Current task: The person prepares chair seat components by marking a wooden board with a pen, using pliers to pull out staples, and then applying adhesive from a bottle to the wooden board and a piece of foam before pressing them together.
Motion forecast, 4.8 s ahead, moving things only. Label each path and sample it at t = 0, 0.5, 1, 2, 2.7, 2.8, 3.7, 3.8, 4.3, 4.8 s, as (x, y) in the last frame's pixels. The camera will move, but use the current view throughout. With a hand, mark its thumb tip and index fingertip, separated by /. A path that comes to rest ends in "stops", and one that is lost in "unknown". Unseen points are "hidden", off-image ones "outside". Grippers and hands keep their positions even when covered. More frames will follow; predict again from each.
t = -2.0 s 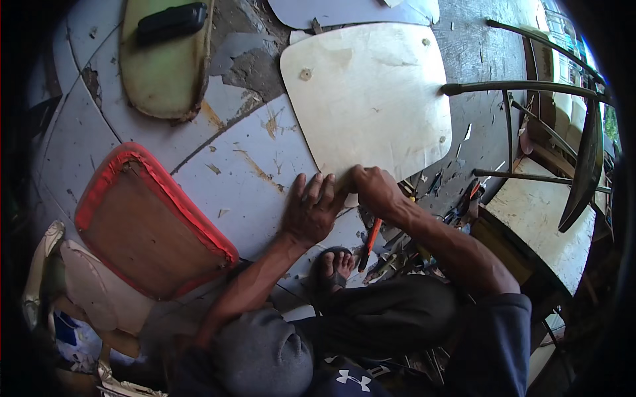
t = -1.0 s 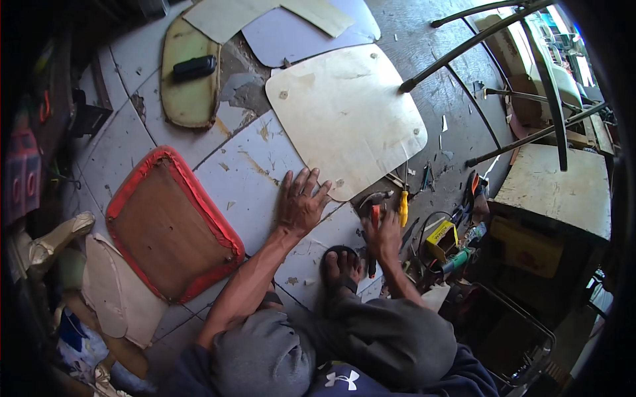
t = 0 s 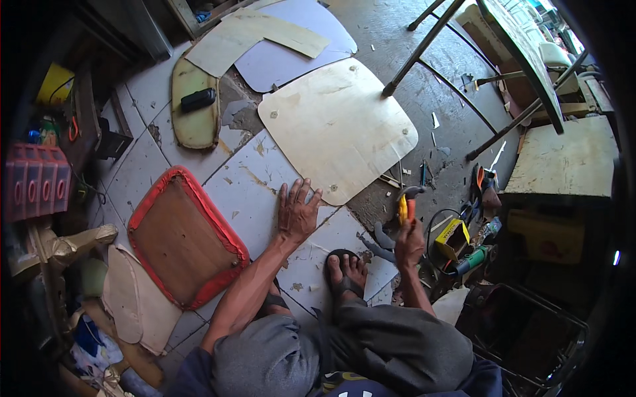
pale plywood seat board: (337, 129) (342, 126) (377, 146) (328, 256) (306, 217) (298, 213) (270, 239) (263, 239) (259, 244) (259, 245)
orange-handled claw hammer: (410, 208) (424, 217) stops
green-handled scissors: hidden hidden hidden hidden hidden (402, 250) (405, 259) (371, 230) (334, 206) (336, 211)
left hand: (317, 205)/(319, 190) (317, 207)/(319, 185) (327, 201)/(296, 173) (271, 219)/(283, 201) (240, 181)/(240, 179) (230, 173)/(230, 172) (306, 165)/(297, 163) (300, 162)/(291, 162) (305, 161)/(294, 154) (309, 165)/(298, 159)
right hand: (408, 221)/(413, 216) (359, 179)/(355, 177) (428, 159)/(387, 174) (299, 210)/(296, 196) (391, 230)/(398, 223) (391, 240)/(397, 233) (400, 272)/(410, 250) (375, 252)/(383, 225) (342, 227)/(347, 202) (343, 235)/(348, 215)

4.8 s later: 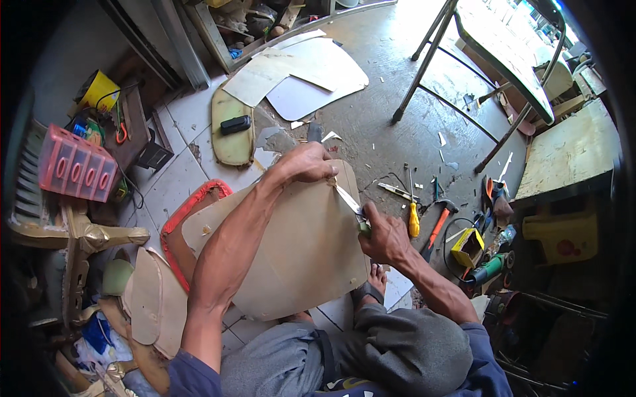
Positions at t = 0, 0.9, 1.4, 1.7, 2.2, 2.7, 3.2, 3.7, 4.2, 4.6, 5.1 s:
pale plywood seat board: (290, 242) (293, 242) (293, 242) (301, 239) (306, 225) (304, 228) (252, 182) (313, 183) (311, 178) stops
green-handled scissors: (358, 213) (376, 208) (377, 212) (390, 219) (395, 230) (400, 240) (404, 250) stops
left hand: (334, 172)/(325, 170) (335, 180)/(325, 171) (331, 176)/(324, 171) (336, 176)/(329, 169) (341, 169)/(350, 152) (342, 191)/(365, 162) (258, 110)/(245, 89) (348, 230)/(356, 217) (322, 250)/(333, 232) (297, 244)/(303, 233) (246, 266)/(249, 268)
right hand: (364, 235)/(368, 218) (377, 228)/(385, 199) (374, 233)/(385, 203) (384, 238)/(396, 212) (392, 235)/(403, 218) (375, 216)/(366, 216) (372, 228)/(369, 237) (396, 269)/(395, 271) (442, 258)/(447, 254) (480, 244)/(479, 244) (514, 194)/(515, 184)

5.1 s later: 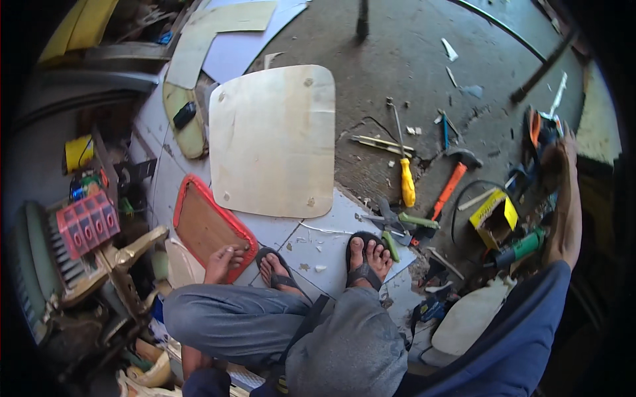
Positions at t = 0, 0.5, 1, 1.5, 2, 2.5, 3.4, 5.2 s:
green-handled scissors: (394, 224) (394, 224) (394, 224) (394, 224) (394, 224) (394, 227) (339, 221) (421, 244)
small white glue bottle: (559, 129) (551, 143) (345, 202) (340, 201) (313, 224) (309, 221) (321, 208) (341, 210)
left hand: (231, 248)/(237, 247) (248, 241)/(257, 241) (260, 230)/(268, 231) (264, 227)/(272, 229) (304, 224)/(317, 214) (313, 225)/(316, 214) (327, 206)/(336, 205) (300, 219)/(307, 216)
right hand: (562, 133)/(564, 120) (553, 140)/(552, 134) (338, 204)/(343, 194) (334, 202)/(339, 193) (317, 234)/(320, 224) (406, 248)/(400, 213) (346, 231)/(351, 215) (337, 217)/(348, 210)

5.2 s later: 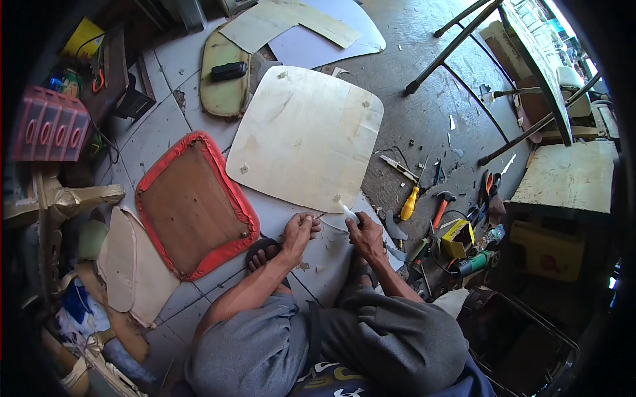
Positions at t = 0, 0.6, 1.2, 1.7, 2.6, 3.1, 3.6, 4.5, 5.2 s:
pale plywood seat board: (305, 139) (305, 139) (305, 139) (305, 139) (305, 139) (305, 139) (305, 139) (329, 163) (328, 175)
small white glue bottle: (351, 215) (357, 210) (373, 120) (378, 116) (274, 143) (270, 170) (278, 167) (353, 198) (343, 196)
left hand: (309, 217)/(313, 217) (309, 217)/(313, 216) (303, 220)/(308, 220) (304, 222)/(308, 222) (226, 182)/(222, 177) (231, 182)/(221, 172) (224, 172)/(220, 164) (267, 124)/(263, 123) (276, 122)/(255, 119)
right hand: (349, 220)/(354, 218) (355, 213)/(358, 211) (372, 120)/(377, 120) (374, 117)/(378, 118) (275, 145)/(277, 144) (272, 175)/(274, 170) (279, 171)/(283, 169) (357, 201)/(353, 202) (344, 200)/(340, 200)

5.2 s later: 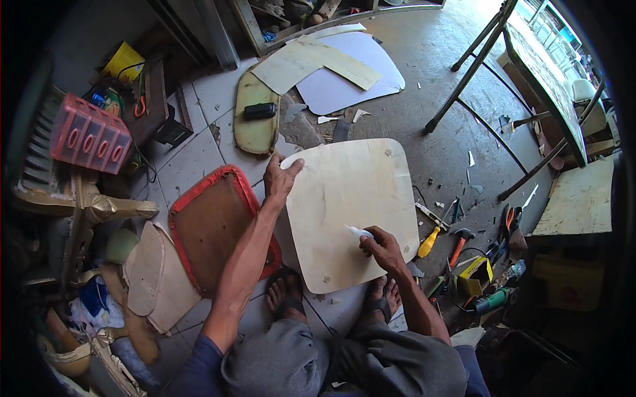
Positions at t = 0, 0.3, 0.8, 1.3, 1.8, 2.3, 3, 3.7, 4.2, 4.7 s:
pale plywood seat board: (351, 212) (348, 216) (345, 215) (342, 218) (342, 218) (340, 217) (337, 217) (341, 214) (391, 169) (389, 174)
small white glue bottle: (362, 233) (349, 224) (321, 186) (308, 187) (308, 187) (308, 187) (478, 216) hidden hidden hidden
left hand: (302, 161)/(284, 157) (298, 165)/(277, 163) (290, 171)/(280, 172) (287, 178)/(277, 178) (281, 177)/(275, 179) (273, 177)/(274, 177) (285, 219)/(288, 209) (273, 216)/(278, 210) (198, 268)/(191, 271) (170, 304)/(171, 299)
right hand: (362, 237)/(359, 237) (350, 228)/(346, 227) (321, 190)/(322, 192) (309, 191)/(312, 189) (309, 191)/(312, 190) (308, 191)/(311, 189) (476, 219)/(479, 219) (421, 222)/(411, 220) (429, 221)/(423, 218) (415, 229)/(413, 220)

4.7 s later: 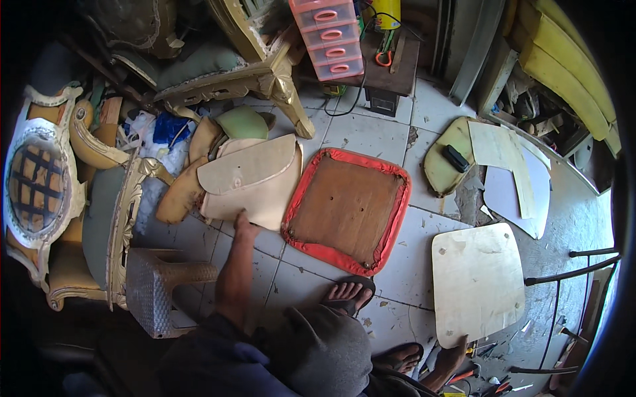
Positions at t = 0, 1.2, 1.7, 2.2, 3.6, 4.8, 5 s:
pale plywood seat board: (479, 284) (518, 329) (462, 288) (418, 268) (454, 273) (448, 268) (445, 270)
cream foam seat pad: (253, 197) (433, 228) (403, 240) (361, 253) (397, 292) (411, 222) (413, 211)
left hand: (240, 204)/(244, 201) (384, 188)/(391, 187) (387, 246)/(389, 248) (376, 241)/(385, 248) (386, 295)/(387, 293) (388, 283)/(393, 282) (380, 269)/(383, 263)
right hand: (461, 337)/(464, 329) (474, 387)/(482, 380) (470, 355)/(468, 346) (453, 319)/(448, 313) (420, 328)/(431, 308) (402, 314)/(417, 299) (458, 320)/(468, 316)

